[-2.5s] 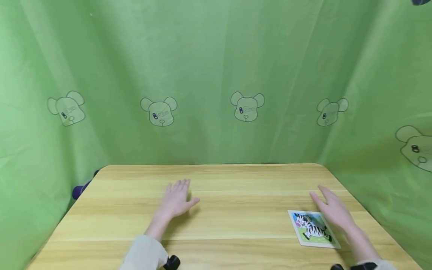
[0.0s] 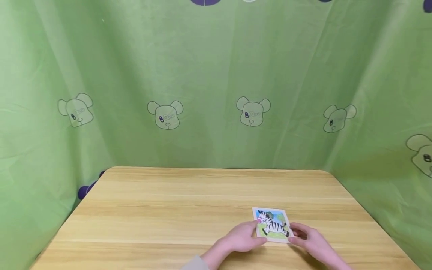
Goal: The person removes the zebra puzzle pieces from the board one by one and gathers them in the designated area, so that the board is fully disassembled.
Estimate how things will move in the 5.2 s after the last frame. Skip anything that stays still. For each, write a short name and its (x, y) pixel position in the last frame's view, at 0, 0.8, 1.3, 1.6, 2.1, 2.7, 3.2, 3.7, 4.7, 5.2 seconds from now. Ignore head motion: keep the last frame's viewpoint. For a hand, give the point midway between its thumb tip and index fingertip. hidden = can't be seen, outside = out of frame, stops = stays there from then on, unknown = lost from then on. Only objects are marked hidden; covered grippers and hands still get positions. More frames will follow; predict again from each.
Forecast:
square wooden puzzle board: (273, 225) (234, 225) (225, 226) stops
blue zebra-ear puzzle piece: (261, 214) (224, 215) (214, 215) (213, 215) (213, 215) (213, 215) (214, 215) (214, 214) (250, 208) (249, 209)
zebra mane and dark tree puzzle piece: (269, 215) (233, 216) (223, 216) stops
sky and light green tree puzzle piece: (279, 217) (242, 216) (233, 217) stops
pink zebra-muzzle puzzle piece: (262, 222) (224, 223) (214, 224) stops
striped zebra-body puzzle piece: (272, 224) (234, 225) (224, 226) stops
zebra rump and tail puzzle piece: (281, 226) (243, 225) (233, 226) stops
green zebra front-hoof puzzle piece: (264, 232) (225, 234) (215, 235) (214, 235) hidden hidden hidden hidden hidden hidden
left hand: (273, 227) (232, 229) (222, 233) (222, 231) (230, 239) unknown
right hand: (298, 230) (261, 232) (251, 232) (251, 225) (231, 210) (224, 215) (223, 215) (223, 210) (260, 205) (257, 203)

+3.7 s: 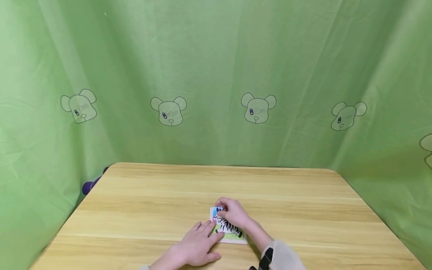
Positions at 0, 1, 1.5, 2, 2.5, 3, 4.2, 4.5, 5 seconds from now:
blue zebra-ear puzzle piece: (217, 212) (254, 207) stops
zebra mane and dark tree puzzle piece: (226, 214) (226, 214) (226, 214) (226, 214) (227, 214) (227, 213) (242, 203) (261, 202) (268, 207)
right hand: (227, 209) (264, 203) (260, 202) (237, 210) (236, 213) (236, 212) (252, 200) (269, 200) (278, 203)

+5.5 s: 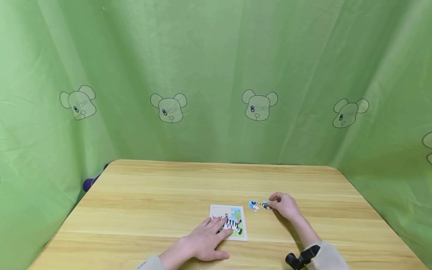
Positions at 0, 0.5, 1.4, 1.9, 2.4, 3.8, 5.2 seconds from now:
sky and light green tree puzzle piece: (236, 213) (236, 213) (236, 213) (236, 213) (236, 211) (283, 206) (279, 207)
right hand: (279, 200) (267, 199) (248, 212) (248, 212) (247, 210) (294, 202) (247, 203)

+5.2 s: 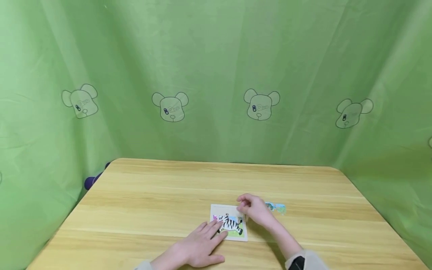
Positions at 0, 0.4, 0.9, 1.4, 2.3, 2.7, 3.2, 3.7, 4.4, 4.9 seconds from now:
pink zebra-muzzle puzzle piece: (217, 219) (217, 219) (217, 219) (218, 218) (243, 211) (257, 217) stops
right hand: (248, 204) (232, 214) (231, 220) (231, 218) (256, 209) (269, 213) (270, 213) (259, 211) (238, 218) (237, 219)

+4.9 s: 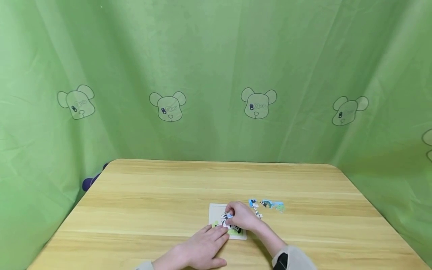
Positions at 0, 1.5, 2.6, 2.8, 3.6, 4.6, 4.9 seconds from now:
striped zebra-body puzzle piece: (227, 219) (254, 214) (269, 215) (269, 215) hidden (269, 216) (269, 216)
right hand: (236, 218) (264, 206) (281, 210) (280, 210) (249, 211) (244, 216) (246, 212)

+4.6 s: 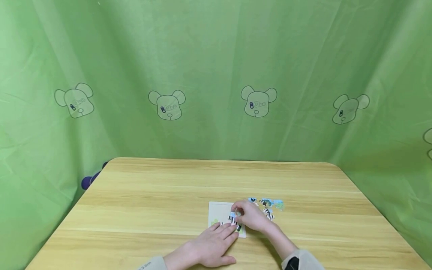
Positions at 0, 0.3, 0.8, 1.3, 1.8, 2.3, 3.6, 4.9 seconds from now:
zebra rump and tail puzzle piece: (234, 218) (235, 214) (260, 209) (281, 210) (283, 216) stops
right hand: (244, 215) (246, 211) (270, 207) (291, 208) (292, 212) (294, 212) (231, 219) (227, 221)

